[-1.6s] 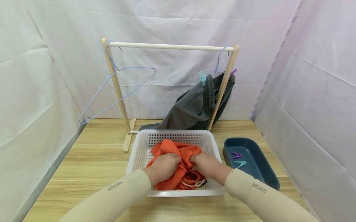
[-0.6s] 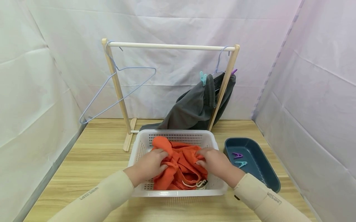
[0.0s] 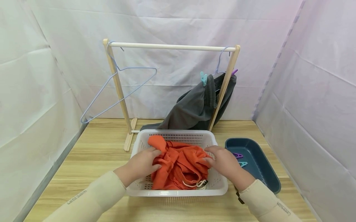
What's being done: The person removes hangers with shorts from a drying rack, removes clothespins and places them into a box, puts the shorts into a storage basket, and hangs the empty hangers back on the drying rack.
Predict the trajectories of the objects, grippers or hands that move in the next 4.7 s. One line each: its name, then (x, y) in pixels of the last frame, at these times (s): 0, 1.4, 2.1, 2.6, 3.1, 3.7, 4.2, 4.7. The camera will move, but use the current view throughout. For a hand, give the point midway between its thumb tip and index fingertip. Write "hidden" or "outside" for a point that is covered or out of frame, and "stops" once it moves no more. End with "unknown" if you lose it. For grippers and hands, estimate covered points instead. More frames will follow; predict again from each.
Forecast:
left hand: (160, 162) (148, 140) (156, 123) (165, 115) (171, 106) (180, 100) (184, 99) (186, 98)
right hand: (204, 156) (218, 161) (222, 163) (220, 168) stops

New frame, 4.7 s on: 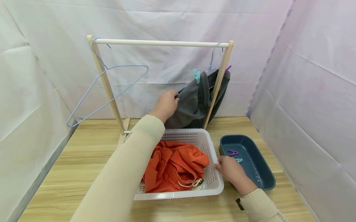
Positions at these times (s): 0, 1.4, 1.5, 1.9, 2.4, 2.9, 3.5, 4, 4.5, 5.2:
dark gray shorts: (193, 103) (189, 103) (189, 103) (187, 102) (185, 101) (186, 101) (188, 100) (189, 99) (191, 99) (188, 100)
light blue wire hanger: (210, 67) (199, 68) (199, 67) (194, 66) (190, 64) (189, 64) (191, 63) (192, 64) (193, 64) (186, 66)
purple clothespin: (228, 68) (219, 67) (219, 66) (218, 66) (216, 65) (217, 64) (219, 64) (221, 64) stops
turquoise clothespin: (197, 76) (184, 75) (183, 75) (179, 74) (174, 74) (174, 73) (174, 73) (175, 73) (175, 74) (168, 78)
left hand: (179, 97) (164, 95) (163, 95) (160, 96) (156, 96) (155, 96) (155, 96) (154, 96) (154, 96) (145, 102)

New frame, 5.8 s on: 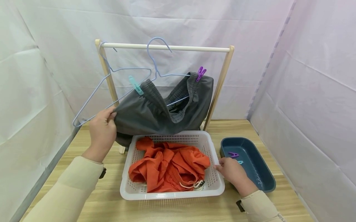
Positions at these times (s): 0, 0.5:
right hand: (217, 169) (220, 160)

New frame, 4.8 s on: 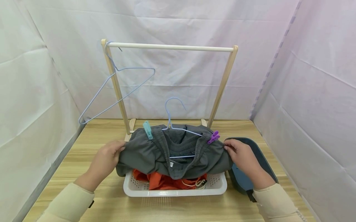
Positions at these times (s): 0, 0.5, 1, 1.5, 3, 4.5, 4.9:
light blue wire hanger: (170, 126) (169, 133) (169, 137) (169, 140) (171, 147) stops
purple clothespin: (214, 138) (213, 144) (212, 147) (211, 148) (212, 153) stops
turquoise clothespin: (148, 130) (148, 137) (148, 142) (148, 144) (149, 150) stops
left hand: (123, 148) (125, 153) (125, 157) (124, 159) (121, 162) stops
right hand: (225, 147) (224, 152) (222, 155) (221, 158) (217, 151) (215, 155) (216, 155)

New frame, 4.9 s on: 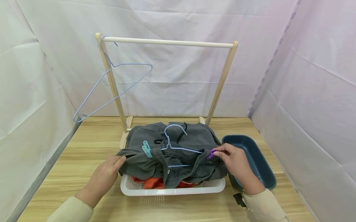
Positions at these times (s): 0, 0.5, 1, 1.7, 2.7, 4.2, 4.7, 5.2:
purple clothespin: (212, 154) (216, 152) (220, 150) (229, 146) (236, 150) hidden hidden hidden
right hand: (215, 153) (220, 152) (225, 149) (233, 146) (236, 153) (237, 168) (237, 171) unknown

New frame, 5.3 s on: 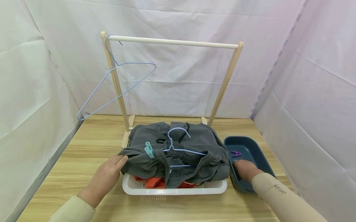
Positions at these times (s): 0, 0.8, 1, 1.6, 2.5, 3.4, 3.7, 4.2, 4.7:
right hand: (238, 172) (240, 156) (240, 152) (235, 147) (212, 149) (174, 155) (165, 155) (151, 153) (145, 147)

